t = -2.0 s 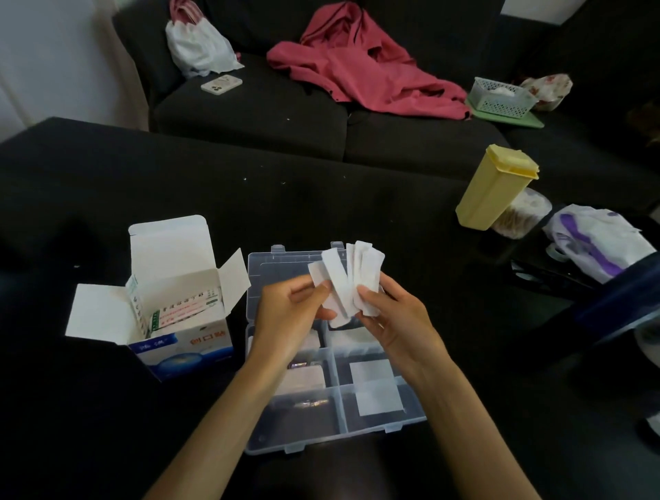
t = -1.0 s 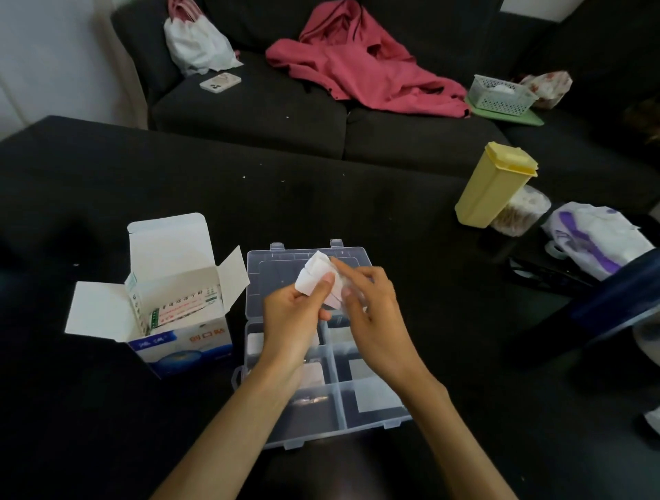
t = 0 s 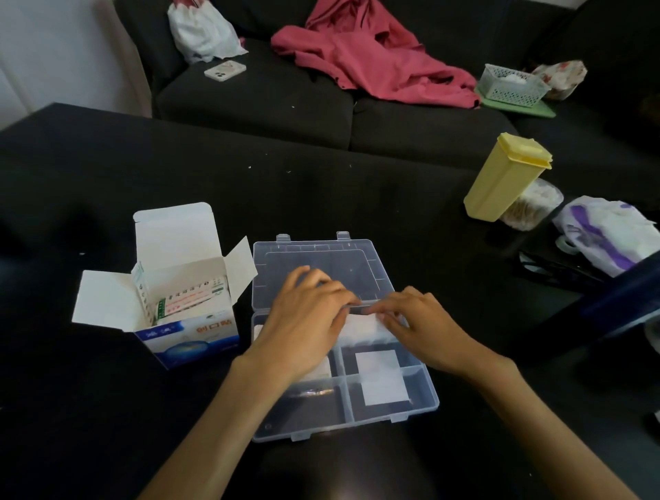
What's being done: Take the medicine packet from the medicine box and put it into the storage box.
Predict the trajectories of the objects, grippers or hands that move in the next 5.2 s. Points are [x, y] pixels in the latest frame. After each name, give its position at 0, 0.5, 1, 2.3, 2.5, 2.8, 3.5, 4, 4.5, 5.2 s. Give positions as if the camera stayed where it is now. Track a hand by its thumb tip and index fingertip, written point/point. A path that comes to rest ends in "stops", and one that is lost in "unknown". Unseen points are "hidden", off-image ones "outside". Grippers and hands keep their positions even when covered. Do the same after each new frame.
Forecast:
bunch of white bandage packets: [191, 299] [191, 299] [191, 299] [179, 303] [186, 302] [173, 292] [170, 199] [319, 300] [332, 296] [327, 296]
left hand: [357, 301]/[369, 285] [379, 330]/[369, 293] [372, 329]/[350, 303] [137, 280]/[142, 269] [145, 291]/[142, 268] [138, 280]/[122, 244] [99, 230]/[88, 216] [323, 298]/[330, 286] [332, 289]/[332, 287] [328, 288]/[324, 281]
right hand: [374, 311]/[358, 306] [365, 307]/[365, 304] [378, 312]/[379, 305] [177, 289]/[184, 264] [179, 292]/[182, 268] [173, 280]/[175, 265] [192, 206]/[190, 219] [329, 307]/[312, 318] [337, 313]/[344, 309] [346, 303]/[338, 305]

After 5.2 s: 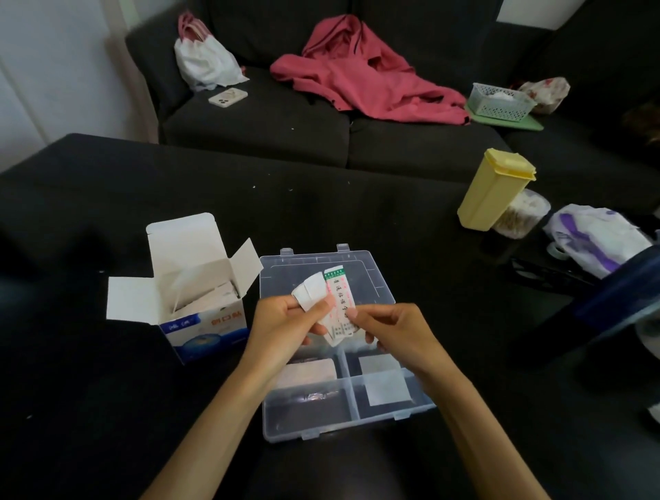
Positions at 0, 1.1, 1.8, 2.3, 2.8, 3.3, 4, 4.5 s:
bunch of white bandage packets: [330, 303] [313, 296] [320, 301] [338, 298] [361, 294] [387, 341] [369, 350] [376, 362]
left hand: [330, 296]/[327, 290] [318, 280]/[307, 285] [334, 288]/[328, 299] [336, 291]/[328, 277] [326, 283]/[327, 271] [368, 364]/[351, 330] [369, 363]/[375, 321] [367, 366]/[357, 355]
right hand: [348, 310]/[341, 312] [377, 319]/[353, 330] [335, 315]/[328, 316] [344, 309]/[339, 307] [375, 306]/[368, 301] [399, 337]/[384, 327] [369, 338]/[355, 329] [392, 331]/[390, 323]

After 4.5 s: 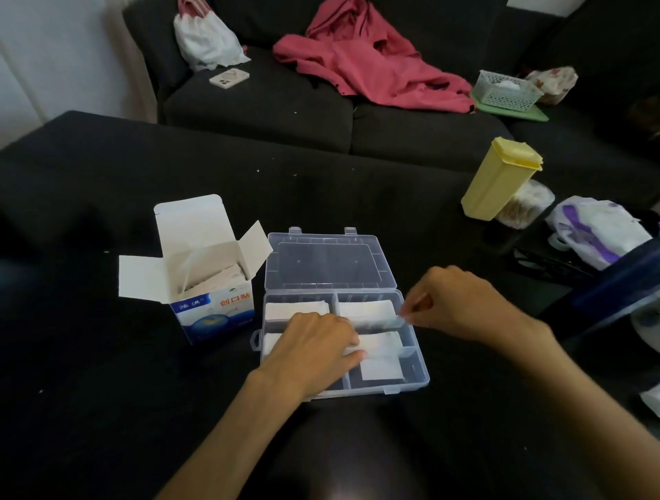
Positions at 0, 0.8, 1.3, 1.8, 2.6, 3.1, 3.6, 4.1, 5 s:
blue and white cardboard bandage box: [210, 289] [210, 289] [210, 289] [210, 289] [217, 309] [213, 310] [200, 303] [202, 291] [202, 291]
bunch of white bandage packets: hidden hidden hidden hidden [219, 315] [214, 323] [195, 287] [291, 299] [323, 312]
left hand: [372, 348]/[361, 339] [373, 344]/[366, 337] [382, 341]/[375, 326] [139, 283]/[137, 259] [184, 322]/[176, 317] [176, 314]/[168, 307] [146, 298]/[152, 277] [134, 266]/[142, 275] [322, 303]/[321, 290]
right hand: [397, 315]/[395, 308] [399, 290]/[405, 290] [379, 292]/[400, 297] [237, 278]/[223, 252] [222, 299]/[237, 288] [215, 326]/[211, 304] [204, 281]/[193, 264] [288, 306]/[286, 290] [328, 312]/[324, 316]

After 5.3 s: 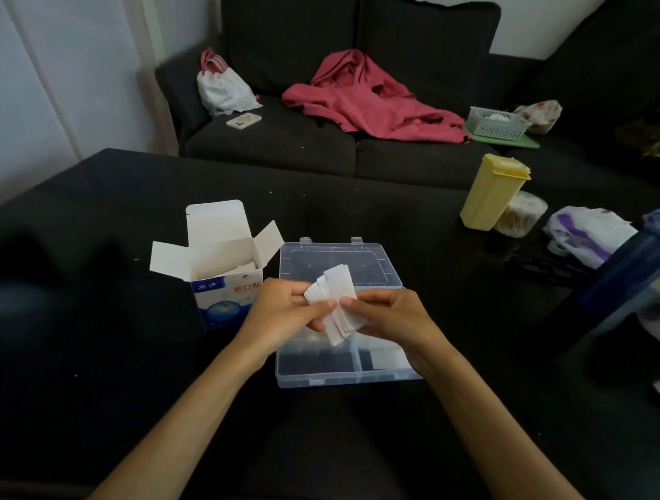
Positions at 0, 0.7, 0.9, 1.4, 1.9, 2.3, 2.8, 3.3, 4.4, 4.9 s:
bunch of white bandage packets: [336, 302] [315, 287] [314, 289] [324, 294] [334, 278] [338, 277] [388, 289] [380, 326] [382, 332] [383, 310]
left hand: [337, 298]/[337, 289] [322, 262]/[315, 264] [321, 266]/[314, 268] [328, 268]/[323, 274] [331, 267]/[329, 262] [326, 266]/[329, 263] [336, 275]/[334, 256] [364, 315]/[381, 290] [368, 310]/[361, 308] [369, 295]/[369, 291]
right hand: [341, 298]/[342, 297] [389, 311]/[372, 307] [386, 318]/[369, 316] [368, 311]/[379, 306] [339, 294]/[330, 298] [341, 290]/[333, 294] [400, 292]/[393, 289] [389, 330]/[380, 317] [384, 317]/[384, 312] [393, 305]/[395, 302]

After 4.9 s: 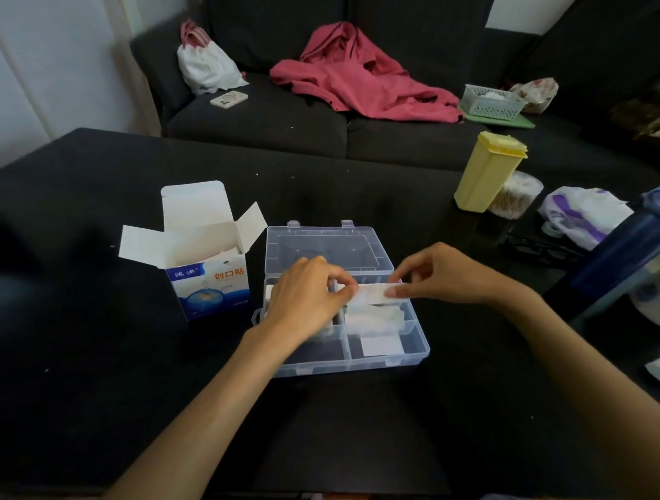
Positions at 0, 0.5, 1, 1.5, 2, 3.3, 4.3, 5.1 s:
blue and white cardboard bandage box: [205, 266] [205, 266] [205, 266] [205, 266] [205, 266] [215, 281] [195, 263] [195, 263]
bunch of white bandage packets: [373, 296] [374, 320] [376, 322] [376, 321] [375, 324] hidden [354, 323] [354, 323]
bunch of white bandage packets: hidden hidden hidden hidden hidden [218, 290] [231, 212] [284, 284]
left hand: [359, 280]/[359, 276] [369, 300]/[369, 292] [361, 301]/[354, 296] [354, 303]/[353, 299] [354, 295]/[358, 287] [181, 270]/[176, 251] [146, 234]/[99, 199] [275, 287]/[284, 263]
right hand: [383, 290]/[386, 287] [365, 307]/[368, 302] [375, 310]/[372, 303] [380, 307]/[372, 299] [372, 311]/[377, 299] [218, 278]/[213, 257] [240, 221]/[238, 219] [296, 287]/[292, 251]

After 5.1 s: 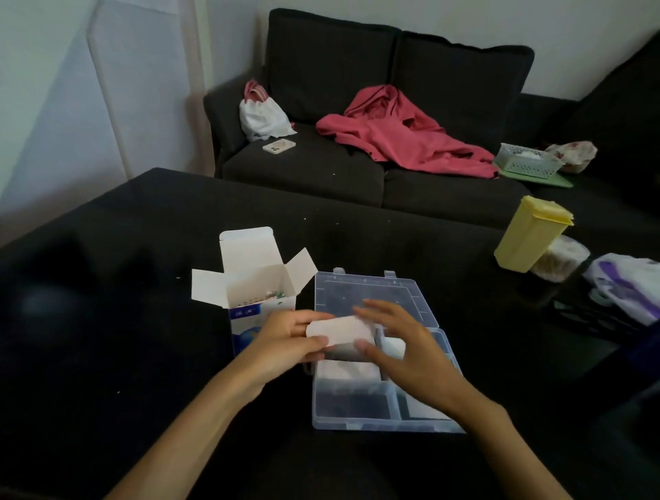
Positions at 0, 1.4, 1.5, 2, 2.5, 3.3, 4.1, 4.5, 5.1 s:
blue and white cardboard bandage box: [260, 304] [260, 304] [260, 304] [260, 304] [260, 304] [260, 304] [260, 304] [260, 304] [279, 319]
bunch of white bandage packets: [339, 333] [371, 304] [379, 314] [432, 354] [426, 375] [424, 379] [431, 383] [431, 383] hidden
left hand: [331, 335]/[340, 313] [343, 260]/[364, 267] [365, 265]/[376, 271] [414, 351]/[425, 332] [407, 354]/[418, 348] [412, 361]/[423, 351] [389, 329]/[398, 322] [234, 330]/[232, 296] [249, 328]/[237, 313]
right hand: [353, 338]/[349, 302] [386, 311]/[373, 321] [395, 311]/[384, 321] [441, 349]/[437, 339] [425, 360]/[422, 356] [430, 367]/[438, 366] [436, 309]/[435, 312] [296, 312]/[284, 273] [281, 294]/[287, 294]

